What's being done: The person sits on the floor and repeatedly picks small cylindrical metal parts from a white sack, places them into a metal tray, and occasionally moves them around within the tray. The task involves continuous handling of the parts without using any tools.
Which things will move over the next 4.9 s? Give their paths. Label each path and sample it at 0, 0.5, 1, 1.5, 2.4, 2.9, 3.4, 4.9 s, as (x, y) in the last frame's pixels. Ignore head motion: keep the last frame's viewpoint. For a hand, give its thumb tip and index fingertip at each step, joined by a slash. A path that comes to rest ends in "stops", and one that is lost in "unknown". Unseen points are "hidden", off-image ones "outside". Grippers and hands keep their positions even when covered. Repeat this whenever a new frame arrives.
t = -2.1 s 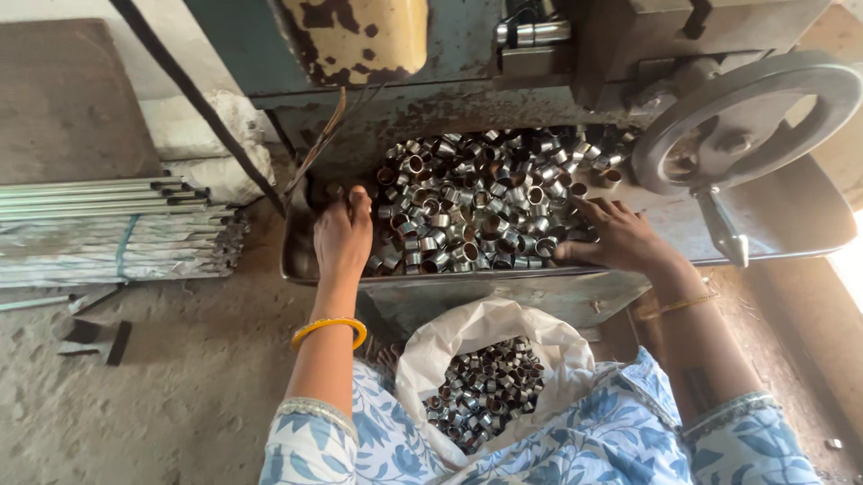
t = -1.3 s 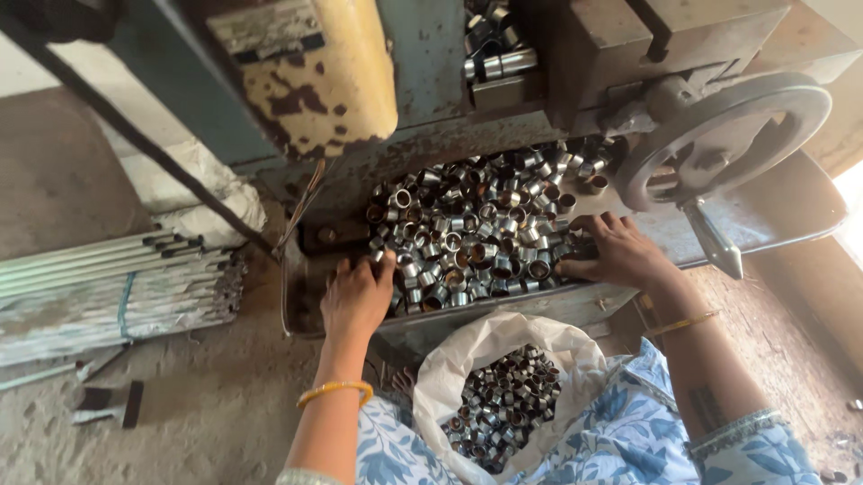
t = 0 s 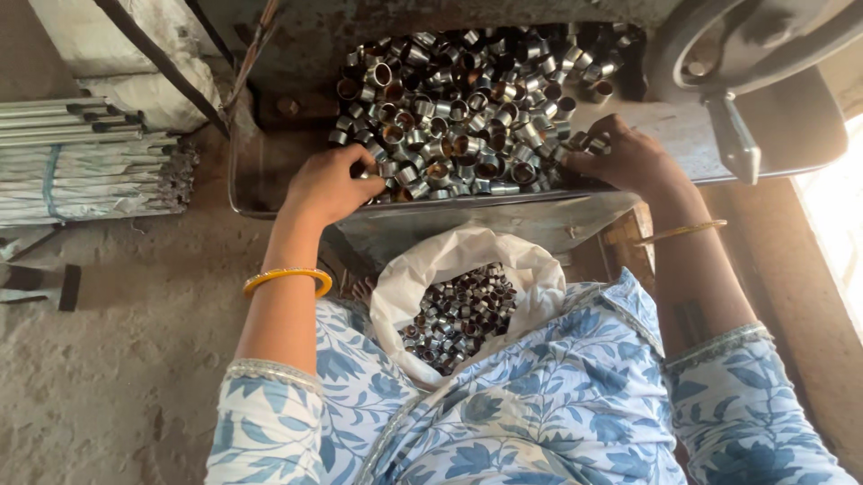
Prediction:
handful of shiny metal rings: (364, 170) (342, 184) (361, 172) (390, 202) (473, 324) (446, 325) hidden hidden
handful of shiny metal rings: (585, 144) (622, 140) (720, 146) (601, 240) (535, 311) (520, 297) hidden hidden
left hand: (382, 188)/(366, 171) (357, 170)/(350, 161) (374, 193)/(362, 170) (382, 185)/(389, 175) (484, 323)/(481, 309) (458, 323)/(456, 317) (456, 258)/(460, 252) (362, 156)/(403, 146)
right hand: (569, 160)/(600, 134) (623, 118)/(631, 106) (737, 111)/(717, 109) (609, 213)/(594, 219) (538, 296)/(531, 296) (548, 269)/(512, 281) (498, 289)/(489, 295) (519, 274)/(491, 286)

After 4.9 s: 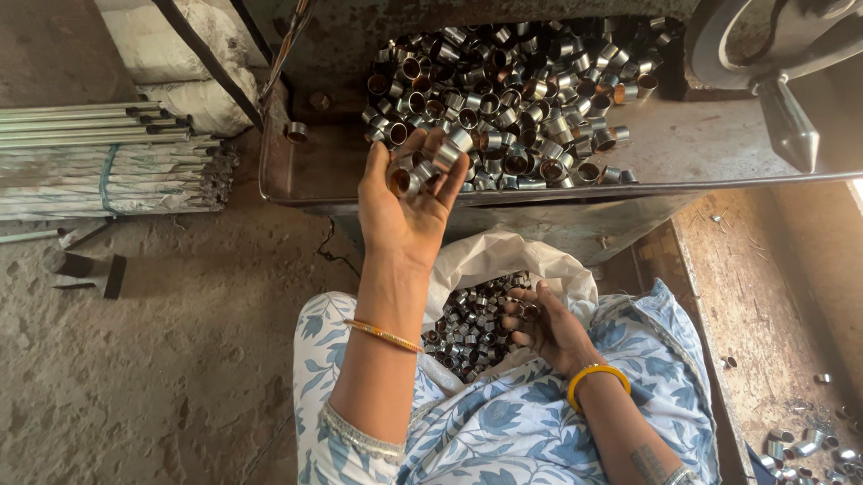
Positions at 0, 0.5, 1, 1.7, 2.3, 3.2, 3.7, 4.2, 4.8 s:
handful of shiny metal rings: (430, 160) (509, 296) hidden hidden hidden hidden hidden hidden hidden
handful of shiny metal rings: hidden hidden hidden (402, 145) (470, 244) (464, 321) (472, 332) (466, 315) hidden
handful of shiny metal rings: hidden hidden hidden (594, 144) (625, 209) (559, 317) (547, 298) (529, 328) hidden
left hand: (382, 144)/(421, 136) (501, 311)/(496, 290) (394, 136)/(363, 121) (418, 158)/(401, 137) (457, 222)/(486, 216) (465, 323)/(456, 316) (467, 327)/(473, 321) (461, 314)/(469, 304) (474, 221)/(476, 212)
right hand: (542, 282)/(512, 294) (556, 277)/(527, 291) (585, 270)/(577, 257) (573, 165)/(583, 131) (637, 194)/(613, 174) (594, 284)/(543, 285) (600, 258)/(524, 261) (555, 288)/(521, 251) (556, 163)/(612, 108)

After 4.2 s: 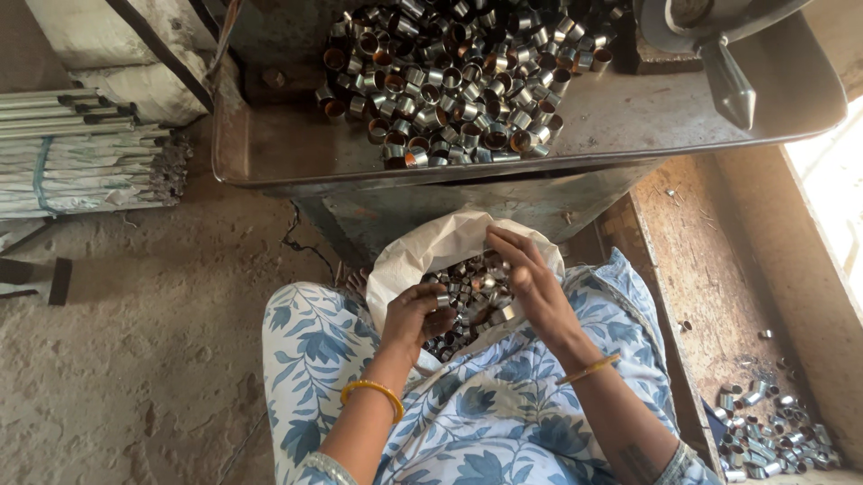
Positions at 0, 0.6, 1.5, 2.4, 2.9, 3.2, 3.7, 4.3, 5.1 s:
handful of shiny metal rings: hidden hidden (384, 143) (452, 288) (453, 297) (438, 294) hidden hidden hidden
handful of shiny metal rings: hidden hidden (559, 128) (521, 272) (509, 288) (499, 288) (490, 303) hidden hidden
handful of shiny metal rings: hidden hidden hidden hidden hidden hidden hidden (387, 114) (367, 109)
handful of shiny metal rings: hidden hidden hidden hidden hidden hidden hidden (510, 148) (581, 107)
left hand: (435, 301)/(443, 291) (444, 207)/(446, 198) (395, 161)/(388, 143) (448, 308)/(442, 267) (449, 297)/(457, 285) (432, 283)/(444, 278) (450, 306)/(456, 298) (421, 123)/(368, 87) (352, 98)/(356, 89)
right hand: (526, 269)/(492, 234) (523, 145)/(574, 88) (573, 113)/(561, 104) (550, 247)/(529, 257) (547, 253)/(502, 263) (532, 255)/(488, 273) (492, 308)/(490, 297) (487, 168)/(507, 121) (606, 77)/(594, 75)

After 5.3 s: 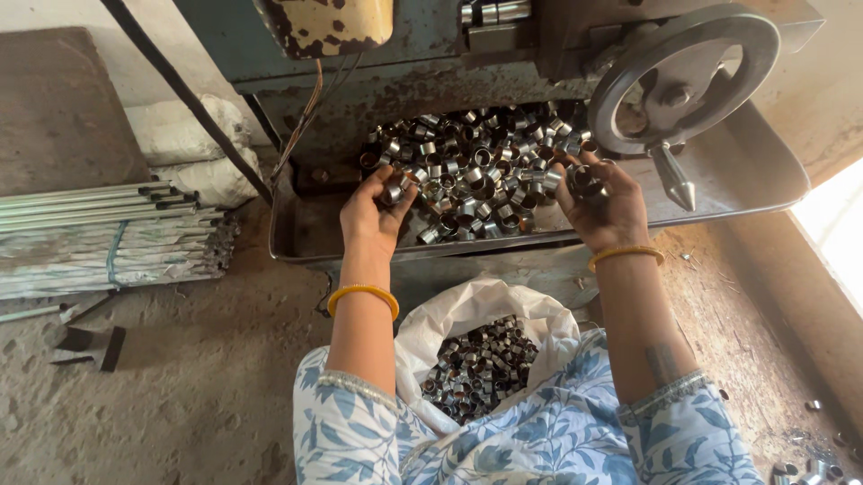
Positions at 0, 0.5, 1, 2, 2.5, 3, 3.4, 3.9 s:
handful of shiny metal rings: (394, 190) (496, 321) (494, 349) hidden hidden hidden hidden hidden
handful of shiny metal rings: (578, 182) (510, 275) (546, 312) (550, 342) (542, 356) (534, 345) (532, 326) (541, 341)
handful of shiny metal rings: hidden hidden hidden hidden (423, 191) (414, 189) (496, 346) (489, 371)
left hand: (378, 179)/(390, 170) (486, 293)/(499, 287) (486, 332)/(494, 333) (492, 229)/(461, 195) (433, 209)/(419, 176) (414, 184)/(416, 170) (487, 351)/(510, 311) (481, 376)/(502, 339)
right hand: (601, 158)/(585, 155) (522, 268)/(497, 265) (543, 307)/(525, 303) (570, 304)/(544, 324) (550, 319)/(535, 337) (550, 308)/(520, 317) (549, 320)/(513, 299) (551, 321)/(523, 312)

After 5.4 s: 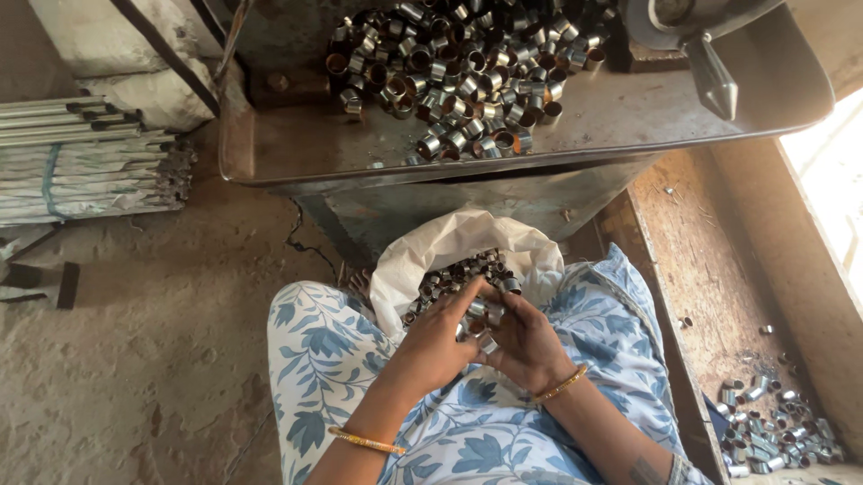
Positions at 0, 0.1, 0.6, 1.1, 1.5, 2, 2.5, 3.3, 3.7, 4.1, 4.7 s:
handful of shiny metal rings: (468, 325) (470, 328) (441, 291) (445, 307) (455, 334) (451, 319) (478, 289) (482, 299) hidden hidden hidden
handful of shiny metal rings: hidden hidden hidden hidden hidden (538, 111) (593, 170) (557, 258) (520, 284) (531, 290) (524, 284)
handful of shiny metal rings: hidden hidden hidden hidden hidden hidden hidden hidden hidden (389, 105) (455, 211)
left hand: (481, 342)/(475, 282) (481, 338)/(470, 286) (442, 290)/(447, 278) (419, 279)/(441, 281) (427, 302)/(449, 307) (425, 292)/(449, 297) (467, 260)/(484, 256) (499, 291)/(488, 263) (472, 158)/(432, 119) (407, 118)/(395, 95) (436, 207)/(452, 180)
right hand: (508, 296)/(477, 288) (510, 295)/(479, 285) (494, 294)/(479, 284) (537, 210)/(544, 198) (479, 154)/(511, 88) (533, 97)/(542, 96) (624, 129)/(592, 137) (593, 226)/(551, 233) (579, 234)/(512, 247) (547, 248)/(510, 262) (533, 251)/(508, 245)

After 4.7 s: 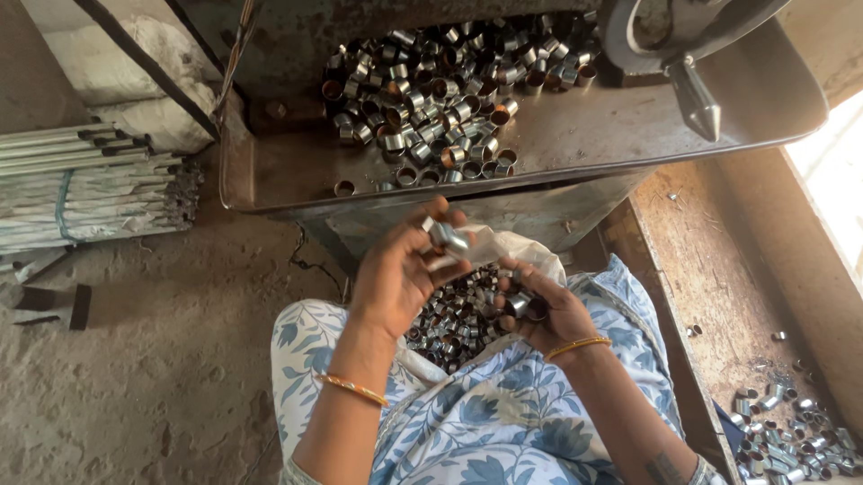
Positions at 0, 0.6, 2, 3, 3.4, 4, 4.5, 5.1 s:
handful of shiny metal rings: hidden hidden (451, 291) (466, 321) hidden hidden hidden hidden
handful of shiny metal rings: hidden hidden hidden hidden hidden (390, 123) (363, 122) (440, 238)
handful of shiny metal rings: hidden hidden hidden hidden hidden (496, 138) (548, 124) (509, 231)
left hand: (427, 233)/(443, 205) (447, 188)/(444, 171) (430, 254)/(458, 256) (468, 291)/(477, 293) (377, 170)/(354, 148) (404, 166)/(398, 117) (366, 122)/(363, 110) (411, 215)/(444, 220)
right hand: (528, 270)/(503, 263) (540, 271)/(504, 270) (511, 288)/(494, 267) (504, 303)/(494, 268) (545, 201)/(540, 186) (478, 164)/(493, 144) (548, 108)/(543, 100) (494, 200)/(484, 198)

